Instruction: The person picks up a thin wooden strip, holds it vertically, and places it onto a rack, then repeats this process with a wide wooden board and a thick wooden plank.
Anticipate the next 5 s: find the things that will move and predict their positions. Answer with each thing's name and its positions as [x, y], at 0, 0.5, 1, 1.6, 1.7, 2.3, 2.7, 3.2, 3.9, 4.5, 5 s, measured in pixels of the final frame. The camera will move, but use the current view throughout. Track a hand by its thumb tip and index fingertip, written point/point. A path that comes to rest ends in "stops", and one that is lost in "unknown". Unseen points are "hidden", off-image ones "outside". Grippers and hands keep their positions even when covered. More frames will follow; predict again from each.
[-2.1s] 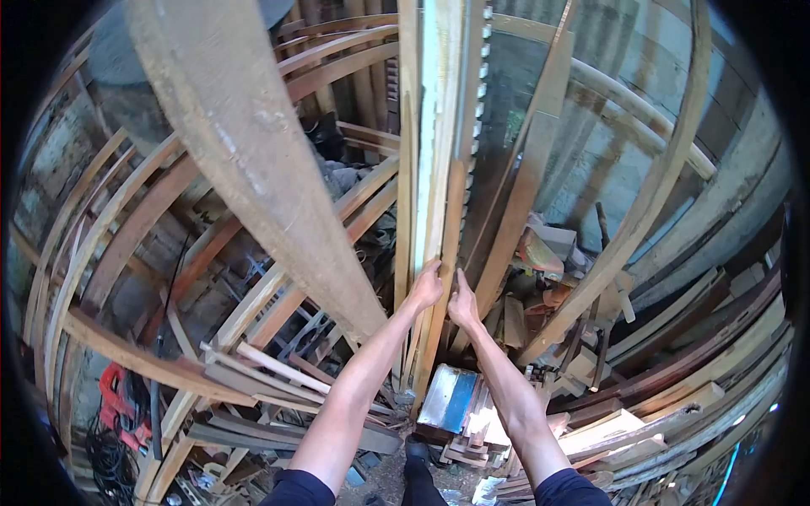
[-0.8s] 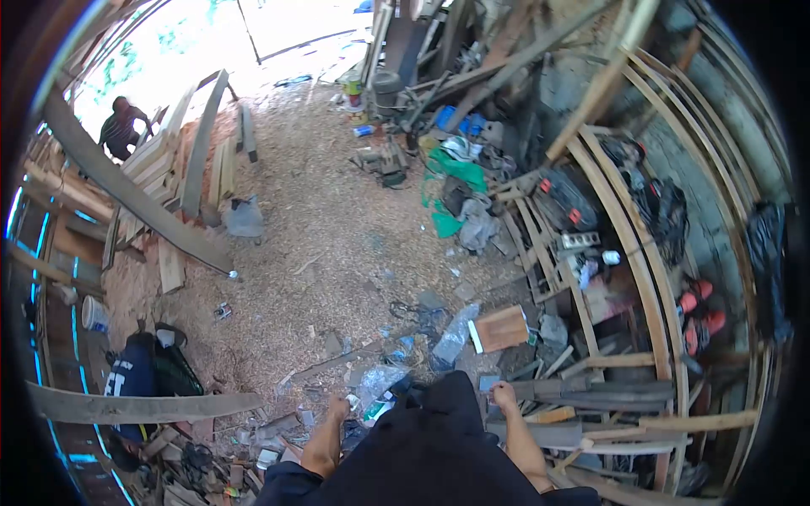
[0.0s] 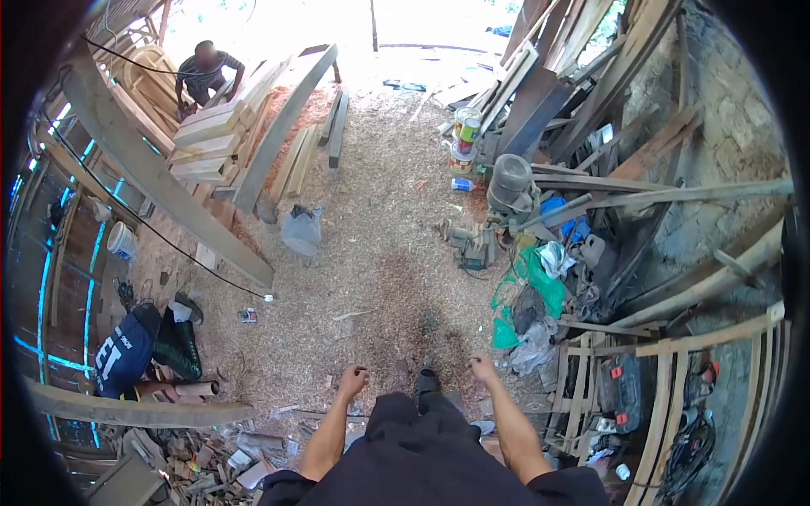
left hand: [365, 376]/[366, 373] [323, 348]/[320, 348] [342, 185]/[344, 189] [333, 150]/[333, 153] [336, 140]/[337, 143] [351, 89]/[351, 92] [360, 72]/[360, 75] [371, 51]/[372, 54] [385, 32]/[385, 35] [410, 28]/[411, 30] [434, 41]/[434, 42]
right hand: [473, 362]/[469, 362] [461, 306]/[462, 309] [430, 233]/[430, 237] [419, 129]/[419, 133] [418, 121]/[417, 124] [418, 111]/[418, 114] [407, 82]/[407, 85] [419, 55]/[420, 57] [411, 51]/[411, 53] [427, 40]/[427, 41] [427, 45]/[426, 47]

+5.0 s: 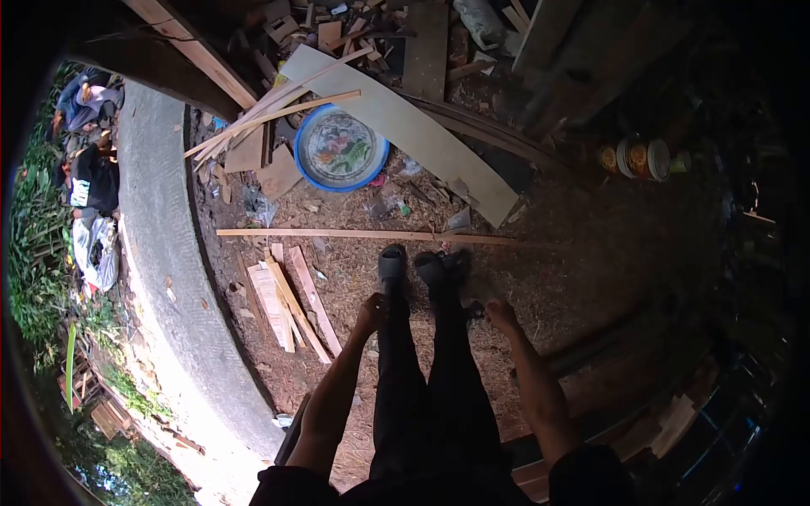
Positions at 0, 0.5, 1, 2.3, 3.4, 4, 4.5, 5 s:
long thin wooden strip: [383, 234] [383, 234] [383, 234] [665, 265] [741, 301] [737, 274] [741, 230] [746, 213]
left hand: [384, 302]/[385, 298] [378, 239]/[380, 235] [383, 235]/[389, 225] [582, 346]/[574, 333] [745, 356]/[748, 349] [755, 305]/[763, 298] [775, 280]/[779, 272] [778, 235]/[782, 233]
right hand: [486, 307]/[484, 308] [426, 253]/[425, 246] [441, 239]/[443, 229] [685, 354]/[693, 354] unknown

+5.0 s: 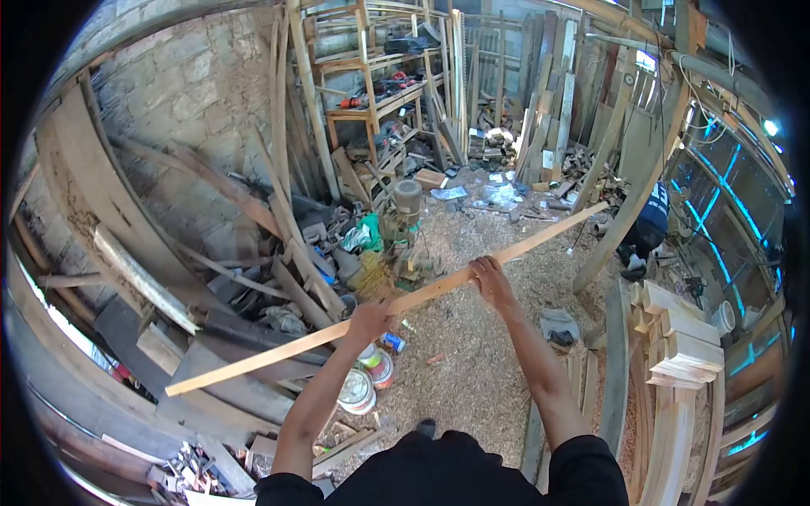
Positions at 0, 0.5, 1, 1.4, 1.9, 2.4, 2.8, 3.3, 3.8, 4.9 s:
long thin wooden strip: [420, 296] [458, 229] [454, 185] [450, 165] [465, 148] [484, 130] [492, 120] [493, 114] [488, 100] [473, 89]
left hand: [391, 315]/[393, 296] [438, 220]/[440, 211] [433, 166]/[437, 157] [437, 145]/[438, 139] [455, 126]/[457, 120] [479, 111]/[480, 106] [488, 104]/[487, 101] [496, 97]/[493, 94] [494, 86]/[493, 86] [479, 72]/[478, 71]
right hand: [473, 279]/[472, 264] [508, 217]/[509, 206] [495, 166]/[495, 161] [487, 143]/[487, 139] [498, 128]/[498, 126] [513, 109]/[513, 103] [517, 97]/[521, 94] [506, 89]/[507, 89] [501, 75]/[501, 74] [481, 66]/[482, 65]

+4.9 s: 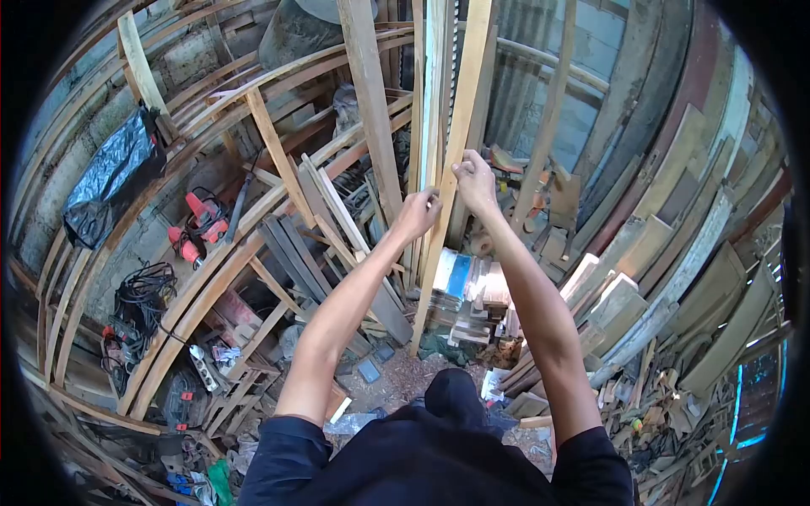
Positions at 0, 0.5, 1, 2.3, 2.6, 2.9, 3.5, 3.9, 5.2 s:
long thin wooden strip: [447, 190] [434, 150] [418, 161] [430, 131] [431, 130] [433, 132] [423, 147] [423, 147] hidden
left hand: [439, 202]/[437, 191] [444, 140]/[441, 140] [431, 135]/[429, 134] [423, 110]/[422, 100] [419, 115]/[423, 105] [419, 117]/[422, 107] [412, 304]/[415, 304] [390, 408]/[391, 410] outside
right hand: [456, 166]/[460, 160] [455, 127]/[456, 125] [440, 126]/[438, 128] [428, 102]/[431, 95] [428, 106]/[431, 98] [434, 113]/[437, 106] [479, 314]/[479, 318] [514, 353]/[512, 354] outside

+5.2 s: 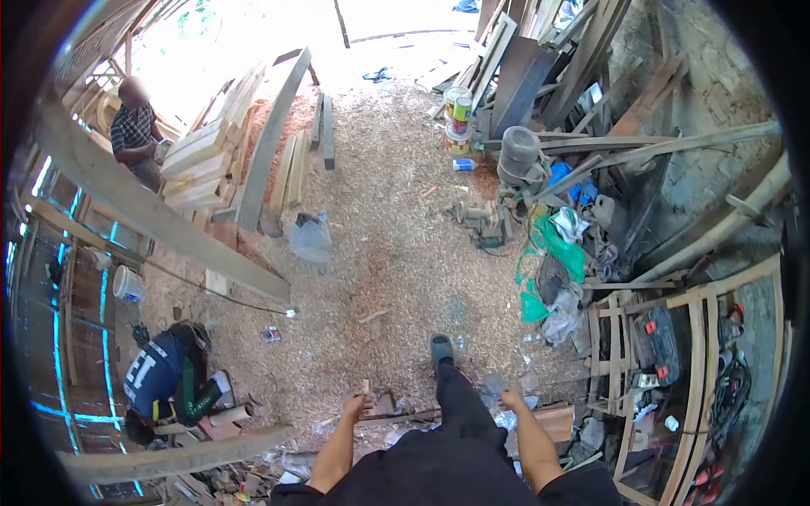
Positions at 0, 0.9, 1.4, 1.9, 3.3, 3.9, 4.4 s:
left hand: [364, 397]/[367, 394] [336, 284]/[336, 288] [348, 149]/[350, 153] [339, 129]/[340, 132] [356, 47]/[357, 50] [361, 38]/[362, 41] [390, 19]/[390, 21]
right hand: [497, 394]/[496, 393] [462, 233]/[462, 238] [440, 179]/[440, 182] [428, 118]/[429, 122] [414, 54]/[415, 57] [418, 39]/[418, 41] [415, 36]/[414, 37]

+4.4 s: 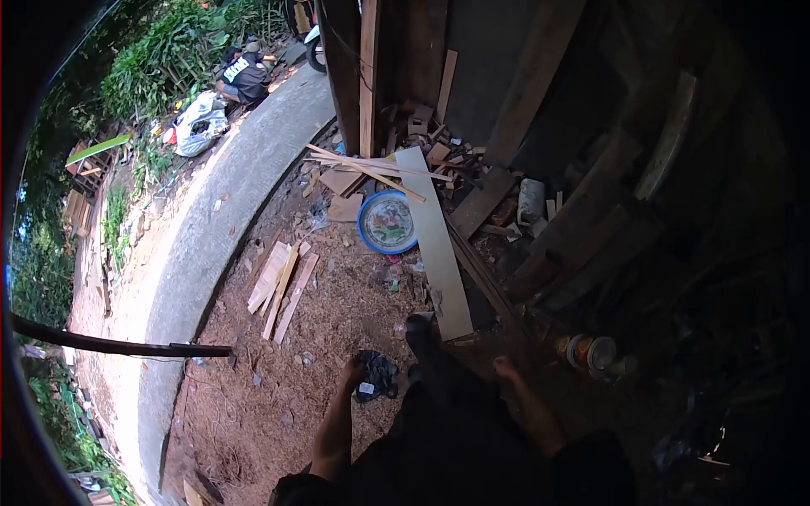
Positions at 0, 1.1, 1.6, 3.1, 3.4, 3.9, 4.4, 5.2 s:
wide pale wooden board: [435, 240] [435, 240] [435, 240] [465, 271] [503, 295] [542, 320] [599, 419] [634, 504]
left hand: [364, 364]/[363, 361] [404, 204]/[407, 204] [409, 219]/[419, 219] [440, 218]/[443, 220] [459, 215]/[463, 214] [489, 246]/[493, 248] [578, 359]/[583, 361] [628, 461]/[631, 461]
right hand: [491, 358]/[489, 360] [428, 303]/[438, 308] [427, 276]/[442, 278] [491, 289]/[507, 284] [503, 334]/[513, 356] [504, 323]/[508, 325] [558, 436]/[565, 436] outside

